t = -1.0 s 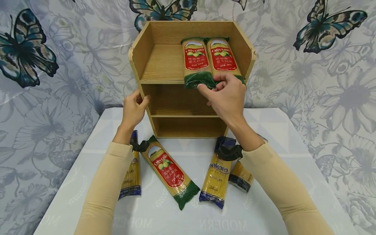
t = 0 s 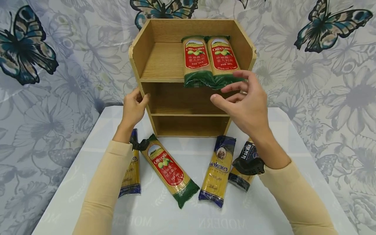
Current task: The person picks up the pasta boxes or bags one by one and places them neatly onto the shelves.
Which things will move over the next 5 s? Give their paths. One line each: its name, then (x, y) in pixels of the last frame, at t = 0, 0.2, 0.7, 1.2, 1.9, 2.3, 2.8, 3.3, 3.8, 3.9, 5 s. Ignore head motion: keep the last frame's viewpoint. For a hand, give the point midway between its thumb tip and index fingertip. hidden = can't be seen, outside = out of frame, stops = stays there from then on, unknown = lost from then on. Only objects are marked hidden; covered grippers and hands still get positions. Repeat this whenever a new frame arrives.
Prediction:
left hand: (148, 91) (148, 90) (148, 89) (137, 97) (140, 100) (148, 97) (147, 100) (145, 110) (139, 136) (140, 142) (164, 179)
right hand: (223, 84) (230, 79) (259, 54) (253, 43) (251, 44) (256, 45) (256, 46) (251, 46) (248, 49) stops

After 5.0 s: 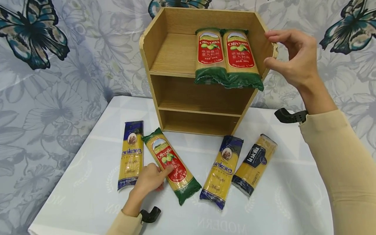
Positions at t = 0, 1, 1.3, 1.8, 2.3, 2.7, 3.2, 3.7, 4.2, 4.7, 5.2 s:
green and red Olivoila spaghetti bag: (172, 166) (171, 166) (170, 166) (166, 165) (161, 164) (148, 158) (131, 148) (131, 141) (152, 127) (170, 120) (173, 108)
left hand: (168, 175) (170, 172) (170, 171) (169, 171) (162, 166) (150, 160) (132, 153) (132, 150) (152, 140) (168, 124) (171, 109)

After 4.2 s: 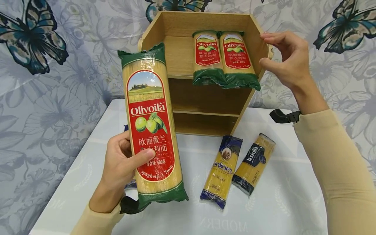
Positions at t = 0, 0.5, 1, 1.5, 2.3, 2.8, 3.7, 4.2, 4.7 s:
green and red Olivoila spaghetti bag: (152, 127) (169, 120) (172, 109) (172, 96) (172, 80) (173, 76) (174, 75) (176, 68) (178, 60)
left hand: (152, 141) (167, 125) (170, 110) (170, 94) (168, 74) (168, 70) (157, 95) (162, 86) (167, 76)

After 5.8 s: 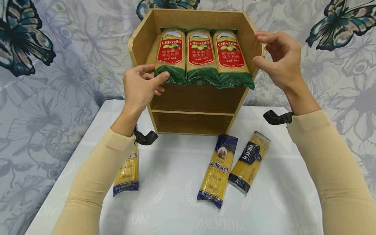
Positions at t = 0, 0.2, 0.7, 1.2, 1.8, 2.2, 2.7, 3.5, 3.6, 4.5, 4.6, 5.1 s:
left hand: (162, 68) (161, 68) (160, 72) (156, 84) (149, 105) (146, 119) (124, 133) (119, 155) (119, 156) (123, 170) stops

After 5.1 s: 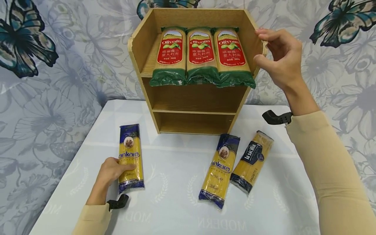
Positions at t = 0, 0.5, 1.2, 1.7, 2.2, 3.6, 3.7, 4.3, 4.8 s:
blue and yellow Ankara spaghetti bag: (130, 157) (130, 160) (130, 160) (124, 160) (123, 163) (150, 159) (150, 156) (158, 139) (161, 130)
left hand: (127, 169) (130, 169) (130, 169) (123, 170) (122, 173) (146, 168) (148, 165) (157, 147) (159, 139)

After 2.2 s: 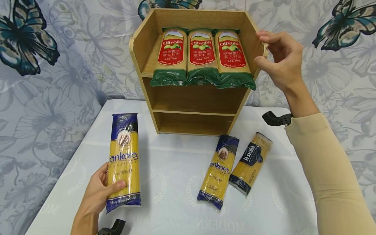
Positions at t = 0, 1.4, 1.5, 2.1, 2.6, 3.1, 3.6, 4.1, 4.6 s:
blue and yellow Ankara spaghetti bag: (124, 161) (150, 157) (151, 154) (159, 138) (161, 130) (163, 123) (163, 117) (164, 118) (166, 115)
left hand: (122, 172) (146, 167) (148, 164) (157, 147) (159, 138) (160, 130) (160, 123) (154, 136) (156, 132)

